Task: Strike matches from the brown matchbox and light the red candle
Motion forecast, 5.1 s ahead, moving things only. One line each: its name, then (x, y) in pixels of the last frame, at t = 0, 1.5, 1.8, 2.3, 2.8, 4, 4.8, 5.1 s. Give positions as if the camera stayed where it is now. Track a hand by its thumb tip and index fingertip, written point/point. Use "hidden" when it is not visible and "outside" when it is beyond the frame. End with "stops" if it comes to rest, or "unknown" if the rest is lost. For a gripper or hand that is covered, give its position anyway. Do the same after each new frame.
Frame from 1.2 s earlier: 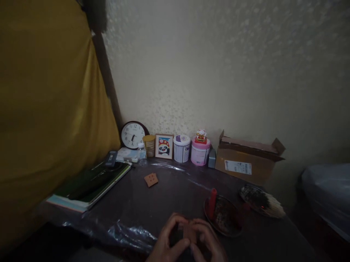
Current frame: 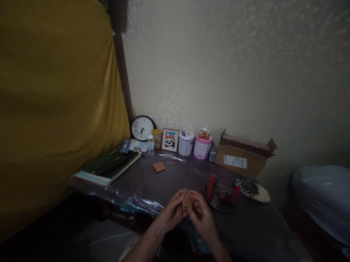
brown matchbox: (187, 202) (189, 204) (190, 210) (189, 216) (189, 217) (189, 212) (187, 200) (188, 198)
wooden matchstick: hidden hidden hidden hidden hidden (196, 204) (203, 198) (197, 198)
left hand: (184, 195)/(187, 192) (185, 198)/(193, 196) (186, 202)/(195, 204) (187, 207)/(195, 212) (188, 207)/(196, 213) (187, 205)/(195, 200) (184, 197)/(187, 189) (184, 195)/(186, 188)
right hand: (190, 208)/(189, 198) (200, 199)/(197, 198) (199, 204)/(193, 204) (197, 211)/(195, 215) (197, 211)/(194, 216) (197, 205)/(197, 206) (208, 199)/(210, 202) (199, 205)/(199, 199)

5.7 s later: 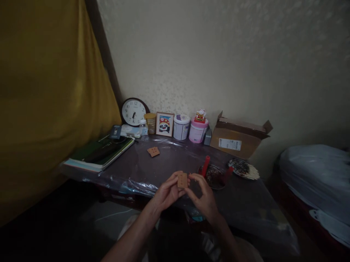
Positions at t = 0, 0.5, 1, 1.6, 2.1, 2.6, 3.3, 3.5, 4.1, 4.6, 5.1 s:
brown matchbox: (183, 181) (184, 183) (187, 180) (186, 182) (184, 179) (187, 179) (187, 178) (186, 180) (185, 187) (187, 189) (188, 189)
wooden matchstick: hidden hidden hidden hidden (196, 176) (198, 177) (192, 179) (191, 179) (189, 188) (194, 186) (201, 185)
left hand: (178, 177)/(182, 173) (181, 179)/(186, 175) (181, 178)/(185, 171) (185, 188)/(187, 176) (182, 182)/(184, 175) (184, 182)/(186, 177) (184, 181)/(185, 177) (182, 181)/(183, 178) (180, 190)/(181, 185) (182, 191)/(182, 186) (183, 192)/(182, 186)
right hand: (188, 188)/(189, 178) (188, 189)/(188, 178) (191, 187)/(192, 177) (191, 187)/(193, 177) (204, 178)/(201, 176) (203, 177)/(200, 178) (196, 184)/(192, 181) (195, 185)/(191, 181) (196, 194)/(189, 190) (202, 194)/(196, 190) (205, 189)/(200, 186)

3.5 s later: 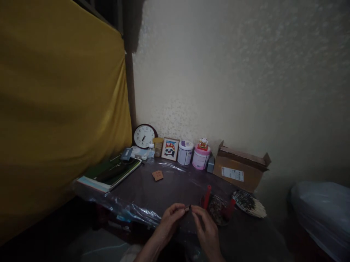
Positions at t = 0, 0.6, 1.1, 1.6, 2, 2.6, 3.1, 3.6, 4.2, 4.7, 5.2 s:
brown matchbox: (186, 209) (185, 216) (187, 218) (188, 218) (188, 220) (188, 220) (189, 220) (189, 220) (174, 216) (173, 215) (171, 218)
wooden matchstick: (191, 209) (190, 217) (194, 216) (201, 216) (196, 214) (194, 216) (195, 218) (204, 217) (208, 209) (210, 210) (210, 205)
left hand: (183, 210)/(184, 207) (180, 219)/(182, 214) (183, 220)/(182, 214) (183, 220)/(183, 215) (184, 221)/(183, 218) (184, 223)/(184, 219) (184, 223)/(184, 219) (184, 222)/(184, 217) (172, 216)/(171, 214) stops
right hand: (195, 215)/(191, 211) (195, 225)/(189, 220) (201, 225)/(196, 220) (205, 221)/(200, 217) (202, 221)/(202, 217) (201, 226)/(196, 223) (202, 227)/(198, 221) (207, 220)/(203, 216) (215, 213)/(211, 212) (215, 212)/(211, 211) (216, 209)/(213, 207)

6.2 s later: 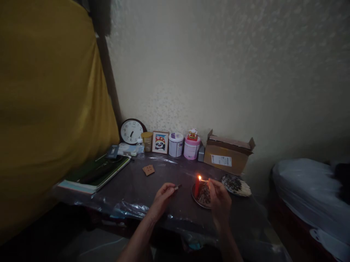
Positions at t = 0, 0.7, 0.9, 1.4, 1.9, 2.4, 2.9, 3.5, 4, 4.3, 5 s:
wooden matchstick: (204, 180) (205, 173) (204, 173) stops
right hand: (210, 183)/(209, 181) (211, 176)/(210, 175) (210, 177)/(209, 177) stops

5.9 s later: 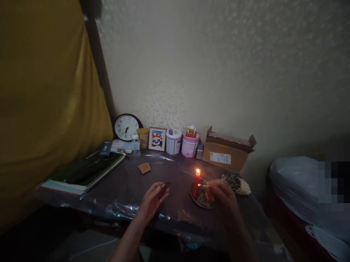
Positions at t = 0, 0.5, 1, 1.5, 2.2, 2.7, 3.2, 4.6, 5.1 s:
brown matchbox: (166, 186) (159, 185) (159, 186) (160, 187) (164, 188) (167, 189) (169, 189) (170, 198) (170, 199)
wooden matchstick: (203, 186) (189, 193) (192, 197) (186, 205) (251, 192) (248, 188) (245, 184) hidden hidden
left hand: (161, 187)/(163, 185) (155, 186)/(157, 184) (154, 186)/(156, 184) (155, 187)/(157, 185) (159, 188)/(161, 186) (163, 189)/(165, 186) (164, 190)/(167, 187) (169, 200)/(170, 196) (169, 200)/(170, 196)
right hand: (206, 184)/(205, 194) (193, 195)/(193, 199) (197, 195)/(200, 201) (190, 203)/(191, 210) (256, 194)/(254, 195) (254, 189)/(252, 190) (249, 182)/(249, 185) unknown

